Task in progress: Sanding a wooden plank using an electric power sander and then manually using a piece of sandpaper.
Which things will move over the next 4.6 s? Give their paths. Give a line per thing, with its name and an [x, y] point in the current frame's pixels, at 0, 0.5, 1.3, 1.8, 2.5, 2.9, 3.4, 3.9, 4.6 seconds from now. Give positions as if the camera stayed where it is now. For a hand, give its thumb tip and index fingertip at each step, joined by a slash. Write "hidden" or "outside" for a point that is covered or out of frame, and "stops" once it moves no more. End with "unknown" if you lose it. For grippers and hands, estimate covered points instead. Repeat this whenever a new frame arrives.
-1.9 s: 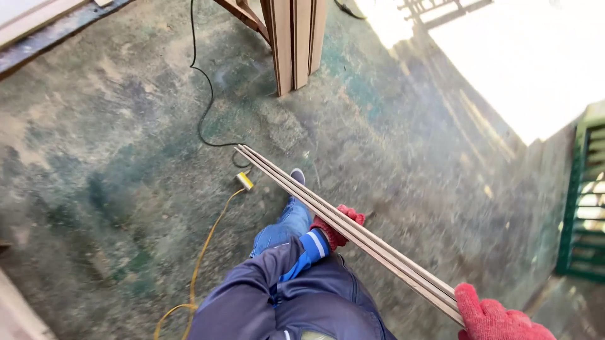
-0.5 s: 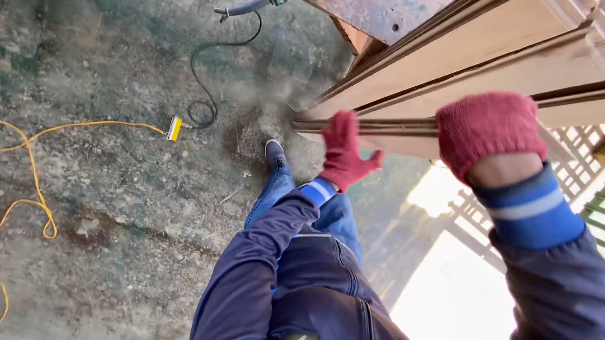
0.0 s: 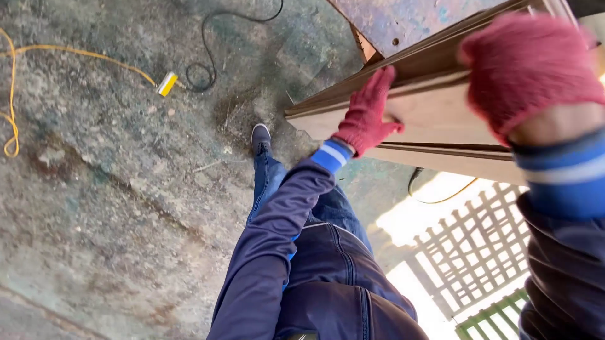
left hand: [402, 130]/[382, 67] [401, 76]/[378, 33] [264, 97]/[254, 75] outside outside outside outside unknown
right hand: [482, 98]/[479, 90] [541, 108]/outside unknown

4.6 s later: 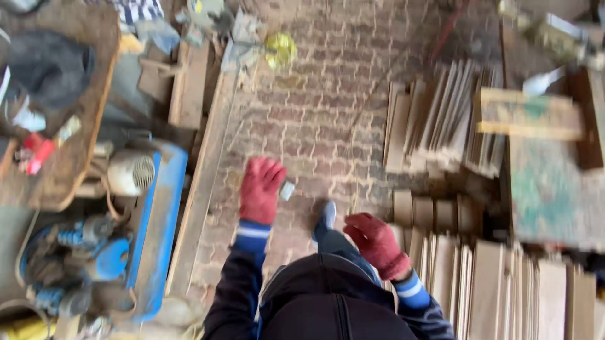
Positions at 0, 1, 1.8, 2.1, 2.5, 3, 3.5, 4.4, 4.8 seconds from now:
left hand: [252, 169]/[267, 163] outside outside outside outside outside outside outside outside
right hand: [346, 236]/[345, 226] outside outside outside outside outside outside outside outside

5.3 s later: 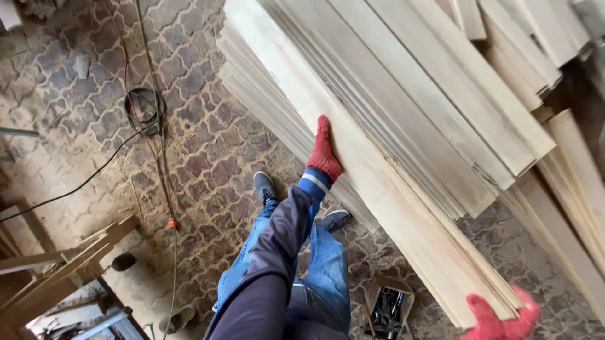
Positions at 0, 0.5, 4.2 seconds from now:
bundle of wooden planks: [357, 165] [289, 109] outside
left hand: [323, 120]/[339, 121] [180, 74]/[230, 74] outside
right hand: [465, 319]/[492, 309] [201, 158]/[258, 49] unknown

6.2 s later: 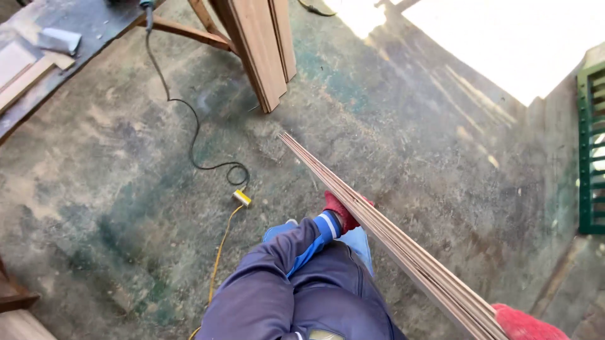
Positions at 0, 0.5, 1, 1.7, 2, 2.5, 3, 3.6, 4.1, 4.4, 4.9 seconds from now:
bundle of wooden planks: [378, 229] [417, 107] [369, 57] outside outside outside [248, 5] outside stops
left hand: [328, 189]/[357, 193] [362, 86]/[378, 77] [324, 50]/[336, 34] outside outside outside outside outside [338, 88]/[334, 96] [327, 121]/[325, 128] [297, 102]/[292, 111]

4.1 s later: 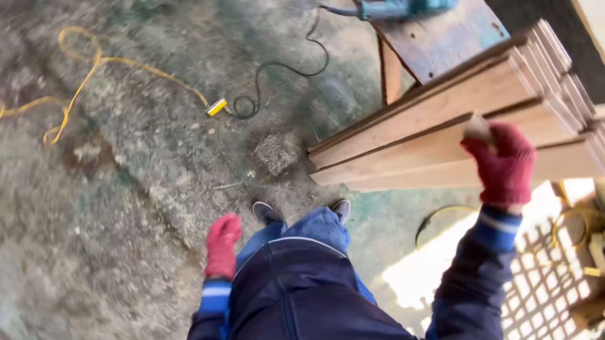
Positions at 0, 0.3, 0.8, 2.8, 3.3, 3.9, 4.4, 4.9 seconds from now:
thin wooden plank: [406, 157] [400, 137] [408, 101] hidden hidden hidden hidden hidden
teal electric sander: [411, 8] hidden hidden hidden hidden outside outside outside
left hand: [243, 223]/[239, 217] [210, 203]/[209, 200] [249, 173]/[244, 167] outside outside outside outside outside
right hand: [464, 146]/[478, 138] [457, 131]/[473, 117] [466, 103]/[481, 88] unknown

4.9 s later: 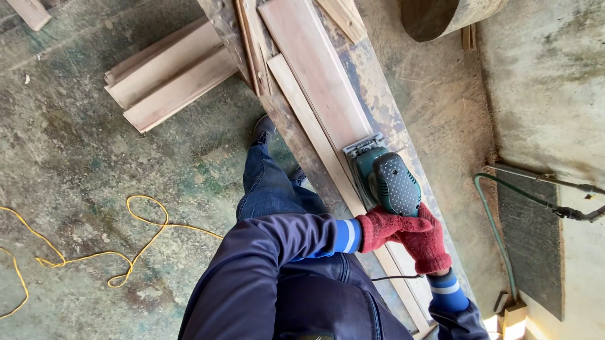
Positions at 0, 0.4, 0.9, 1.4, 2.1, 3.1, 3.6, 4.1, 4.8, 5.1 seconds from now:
teal electric sander: [385, 179] [343, 94] outside [331, 43] [404, 199] outside [328, 48] [398, 183] [394, 178] [362, 105]
left hand: [423, 226]/[423, 212] [381, 133]/[384, 127] [336, 15]/[341, 23] [381, 82]/[378, 85] [440, 246]/[436, 235] [353, 30]/[358, 40] [371, 84]/[369, 86] [432, 228]/[425, 216] [427, 229]/[423, 219] [401, 151]/[397, 135]
right hand: [389, 224]/[404, 198] [352, 146]/[364, 123] [301, 43]/[315, 20] [338, 102]/[348, 70] [410, 240]/[418, 226] [322, 62]/[335, 35] [332, 102]/[344, 76] [396, 232]/[411, 210] [397, 223]/[411, 204] [364, 158]/[381, 130]

